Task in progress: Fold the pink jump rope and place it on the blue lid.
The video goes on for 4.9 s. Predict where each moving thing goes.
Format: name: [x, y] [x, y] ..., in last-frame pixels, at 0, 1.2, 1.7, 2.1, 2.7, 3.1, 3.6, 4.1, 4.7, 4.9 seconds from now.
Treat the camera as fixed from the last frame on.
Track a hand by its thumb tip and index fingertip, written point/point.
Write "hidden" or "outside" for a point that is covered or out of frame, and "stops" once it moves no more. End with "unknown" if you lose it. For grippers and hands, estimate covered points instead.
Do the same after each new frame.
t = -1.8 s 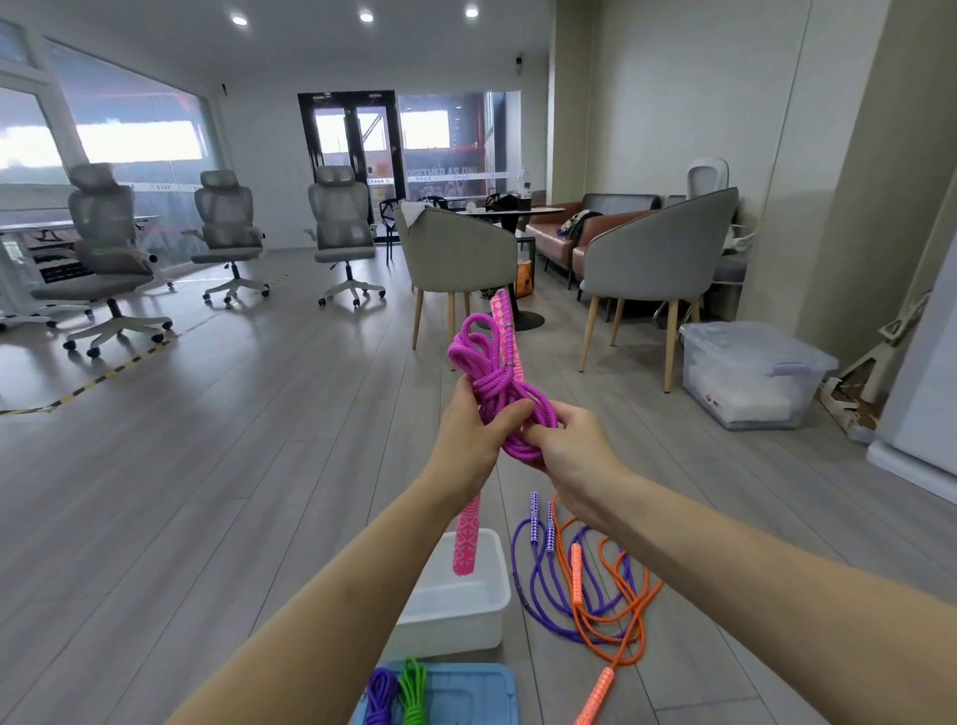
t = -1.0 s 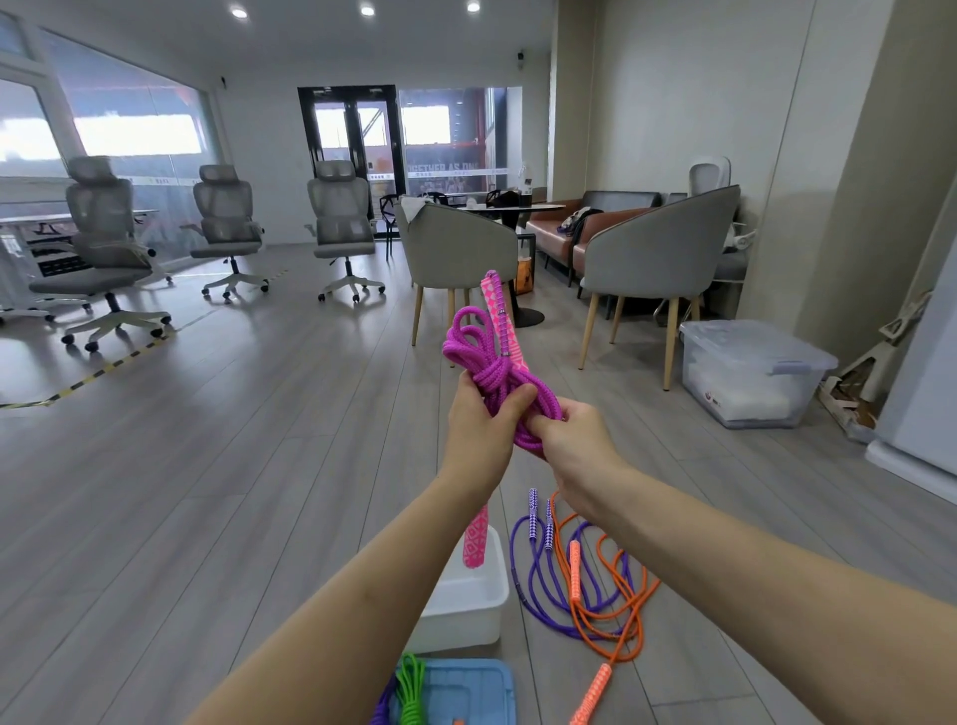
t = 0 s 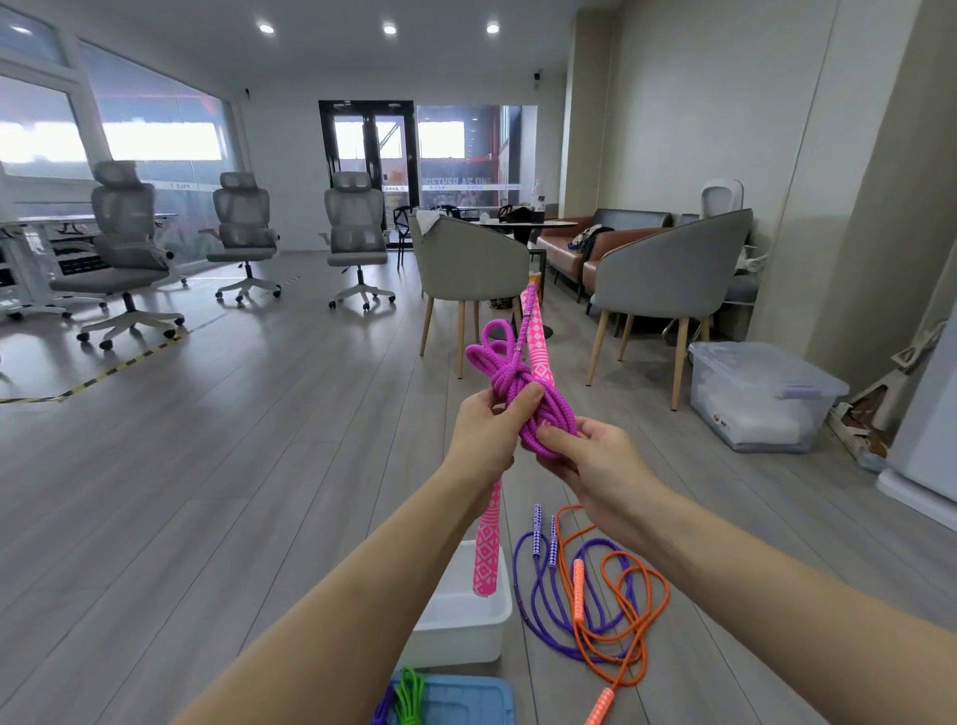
pink jump rope: [517, 389] [513, 410] [529, 414] [528, 408] stops
left hand: [536, 388]/[539, 402] [528, 375]/[537, 397] [539, 371]/[544, 394] [549, 361]/[555, 388] [547, 363]/[548, 392] [538, 360]/[556, 386] [537, 366]/[549, 395] [536, 365]/[544, 394] [542, 360]/[548, 393] [546, 364]/[549, 399]
right hand: [537, 431]/[533, 419] [517, 435]/[521, 437] [540, 437]/[528, 420] [544, 433]/[531, 421] [543, 435]/[540, 428] [553, 405]/[544, 383] [553, 393]/[550, 389] [549, 404]/[558, 412] [554, 417]/[544, 411] [553, 418]/[546, 407]

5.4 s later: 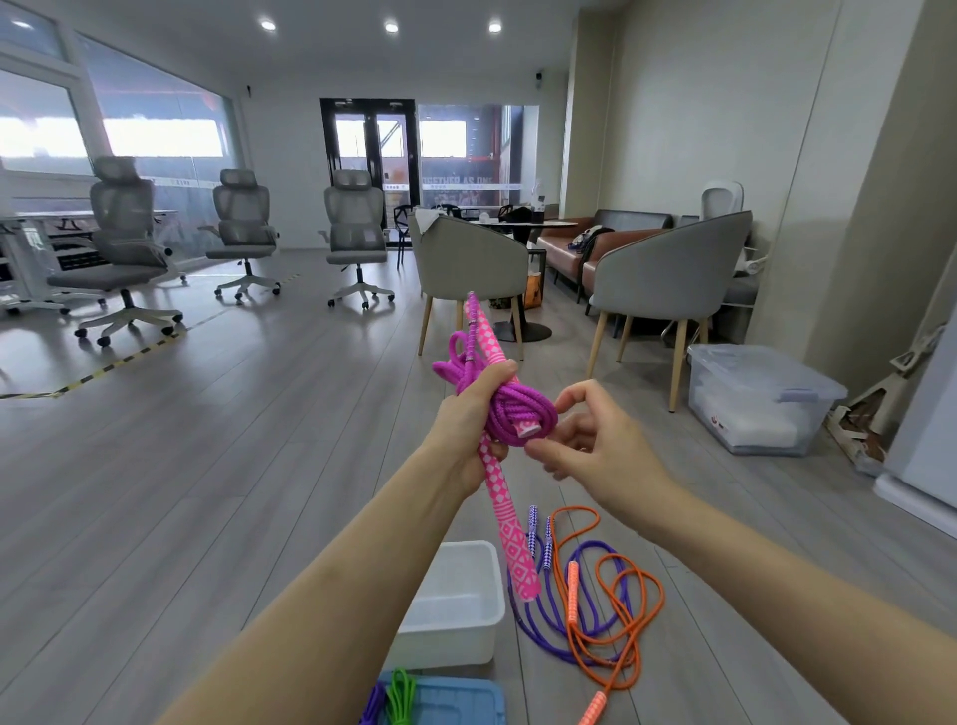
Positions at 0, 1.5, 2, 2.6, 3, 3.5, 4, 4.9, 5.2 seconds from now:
pink jump rope: [505, 401] [486, 393] [529, 430] [547, 473] [548, 483] [549, 480] [543, 480] [561, 468] [565, 497]
left hand: [522, 370]/[519, 391] [498, 363]/[491, 374] [557, 440]/[552, 398] [553, 429]/[572, 452] [549, 456]/[569, 467] [544, 458]/[570, 489] [535, 458]/[558, 489] [561, 422]/[587, 449] [567, 461]/[585, 488]
right hand: [528, 443]/[553, 414] [521, 524]/[513, 486] [550, 390]/[534, 383] [550, 395]/[538, 395] [553, 400]/[544, 402] [555, 396]/[553, 392] [550, 399]/[551, 397] [576, 392]/[549, 397] [564, 409]/[559, 424]

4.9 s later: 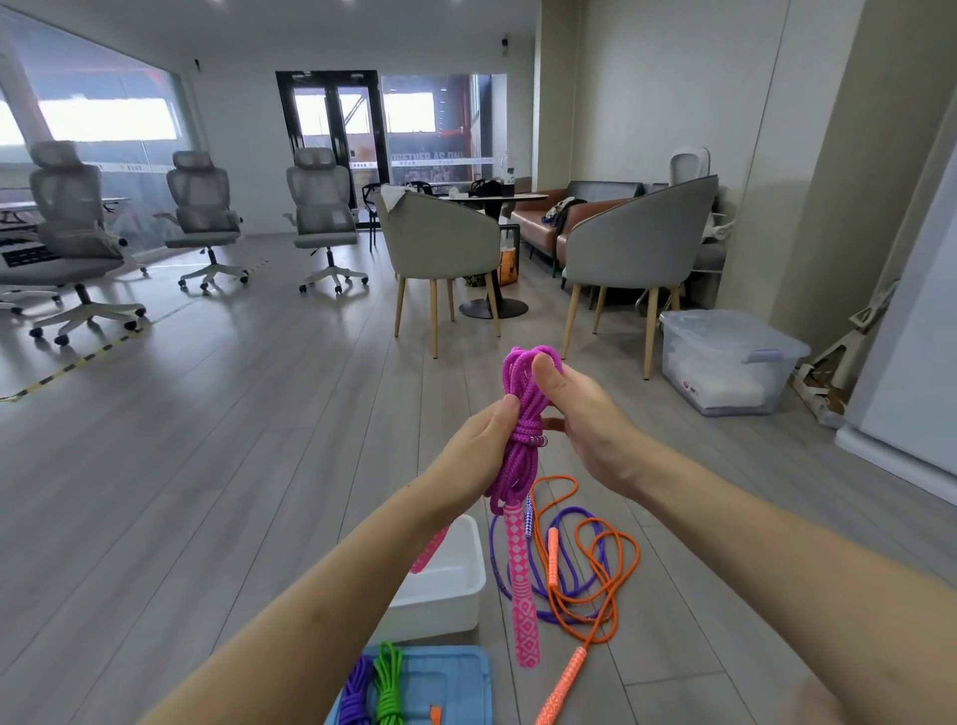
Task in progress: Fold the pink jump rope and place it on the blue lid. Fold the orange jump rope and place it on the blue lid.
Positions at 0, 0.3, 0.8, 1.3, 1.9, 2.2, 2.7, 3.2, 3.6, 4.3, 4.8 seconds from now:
pink jump rope: [522, 437] [529, 465] [523, 467] [513, 486] [446, 614] [440, 673] [428, 703] [422, 698] stops
orange jump rope: [586, 573] [586, 573] [586, 573] [586, 573] [586, 573] [586, 573] [586, 573] [586, 573] [586, 573] [573, 563] [575, 546]
left hand: [519, 390]/[547, 416] [528, 429]/[548, 455] [513, 430]/[543, 475] [502, 559]/[499, 500] [444, 677]/[431, 663] outside outside outside/[434, 715] [497, 658]/[507, 654] [528, 611]/[537, 607] [551, 466]/[552, 471]
right hand: [531, 359]/[508, 367] [523, 378]/[520, 394] [518, 377]/[508, 391] [515, 398]/[501, 402] [439, 607]/[432, 619] [452, 694]/[435, 670] outside/[438, 696] [505, 689]/[498, 683] [579, 647]/[579, 644] [578, 595]/[578, 587] [560, 443]/[562, 455]

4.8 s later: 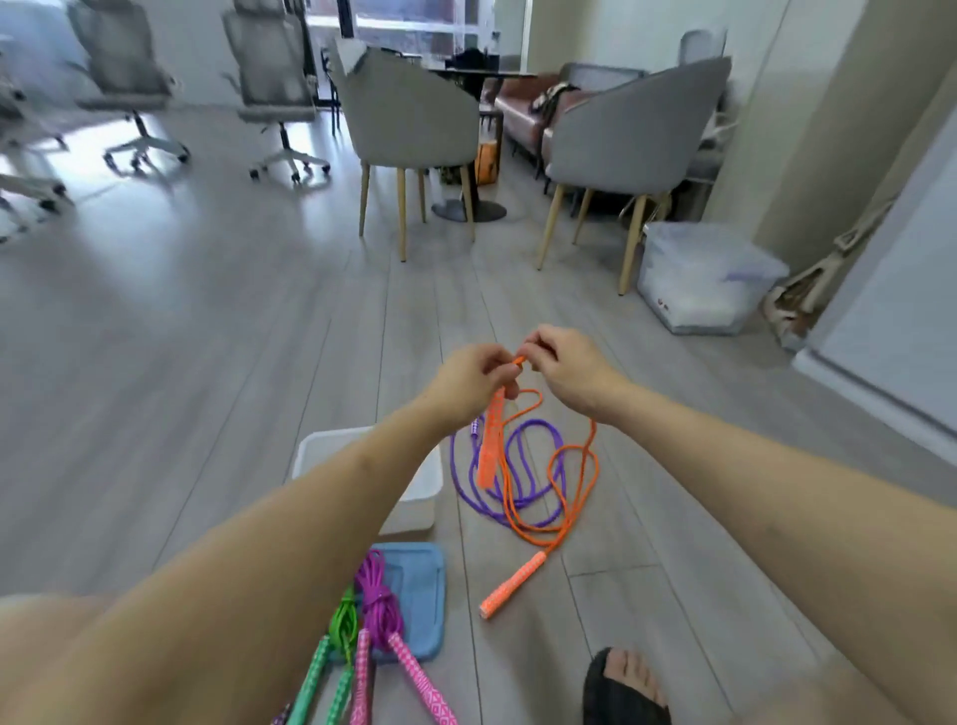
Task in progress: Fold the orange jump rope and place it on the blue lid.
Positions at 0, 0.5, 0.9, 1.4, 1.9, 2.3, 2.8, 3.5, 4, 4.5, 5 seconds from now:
orange jump rope: [531, 456] [508, 417] [455, 391] [430, 391] [388, 354] [384, 360] [388, 349] [375, 344] [326, 348] [380, 369] [384, 371]
left hand: [512, 374]/[513, 379] [408, 315]/[429, 312] [380, 306]/[400, 299] [342, 314]/[365, 323] [375, 329]/[395, 326] [370, 327]/[396, 338] [378, 326]/[404, 321] [359, 312]/[383, 318] [293, 280]/[311, 286] [379, 328]/[397, 348] [372, 334]/[394, 353]
right hand: [523, 349]/[524, 362] [517, 271]/[501, 300] [450, 309]/[454, 313] [452, 325]/[454, 331] [405, 334]/[398, 327] [402, 337]/[380, 324] [413, 329]/[394, 311] [382, 353]/[377, 351] [423, 370]/[423, 384] [369, 357]/[374, 353] [421, 337]/[430, 343]

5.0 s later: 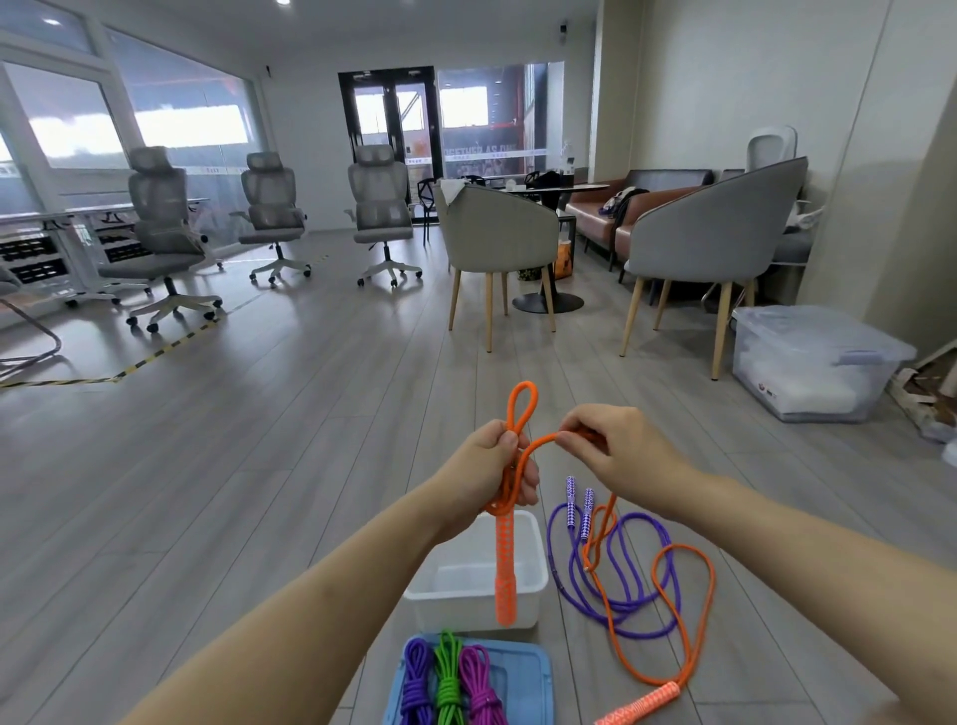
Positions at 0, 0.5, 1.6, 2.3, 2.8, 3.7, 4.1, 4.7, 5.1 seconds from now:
orange jump rope: [516, 463] [529, 456] [522, 435] [438, 427] [511, 457] [509, 450] [504, 430] [509, 439] [462, 421]
left hand: [511, 431]/[530, 448] [535, 452]/[547, 474] [522, 413]/[539, 436] [417, 354]/[434, 365] [516, 415]/[538, 446] [529, 433]/[531, 453] [514, 413]/[520, 431] [517, 421]/[537, 438] [445, 383]/[459, 392]
right hand: [554, 434]/[560, 439] [549, 439]/[576, 442] [541, 433]/[528, 417] [540, 481]/[538, 505] [541, 428]/[539, 439] [578, 417]/[596, 442] [570, 403]/[557, 388] [532, 427]/[550, 418] [490, 468]/[485, 481]

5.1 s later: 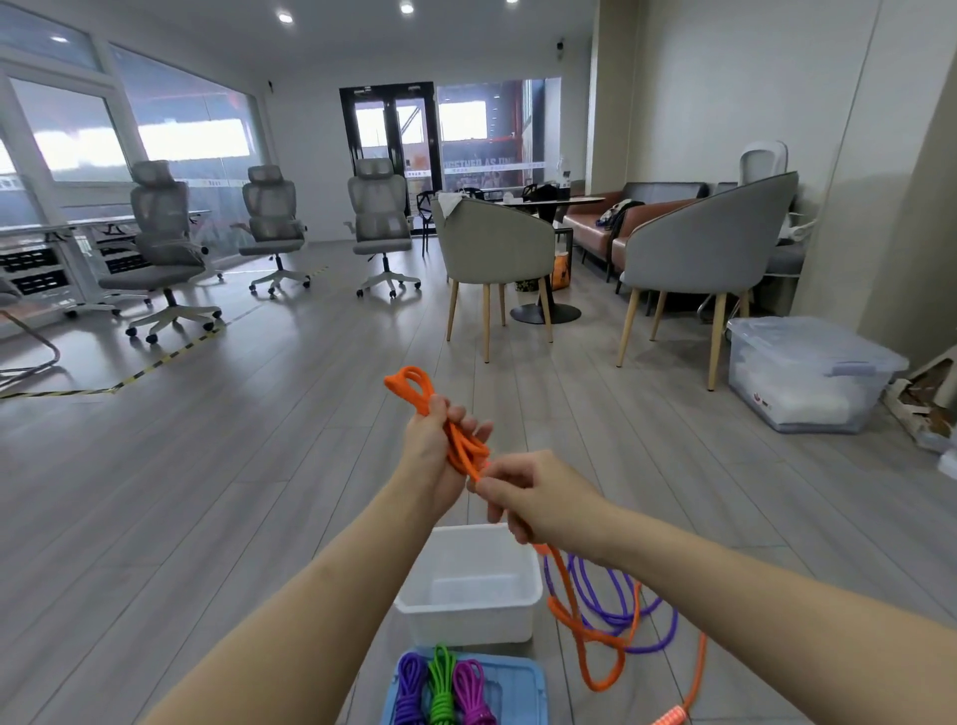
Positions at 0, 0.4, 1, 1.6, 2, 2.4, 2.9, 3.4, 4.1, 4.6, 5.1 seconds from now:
orange jump rope: [453, 433] [440, 436] [499, 457] [458, 444] [499, 458] [502, 454] [466, 431] [406, 397] [502, 433] [485, 422] [498, 427]
left hand: [437, 396]/[450, 405] [448, 365]/[455, 399] [512, 416]/[529, 448] [459, 402]/[471, 419] [508, 413]/[529, 440] [531, 434]/[533, 464] [492, 407]/[485, 428] [409, 349]/[414, 370] [536, 409]/[529, 430] [508, 388]/[501, 409] [510, 397]/[522, 424]
right hand: [479, 480]/[474, 494] [526, 465]/[530, 482] [519, 434]/[527, 438] [523, 423]/[528, 425] [526, 419]/[530, 417] [529, 430]/[547, 424] [569, 427]/[581, 433] [613, 435]/[622, 436] [532, 444]/[532, 419] [571, 417]/[551, 416] [526, 415]/[522, 411]

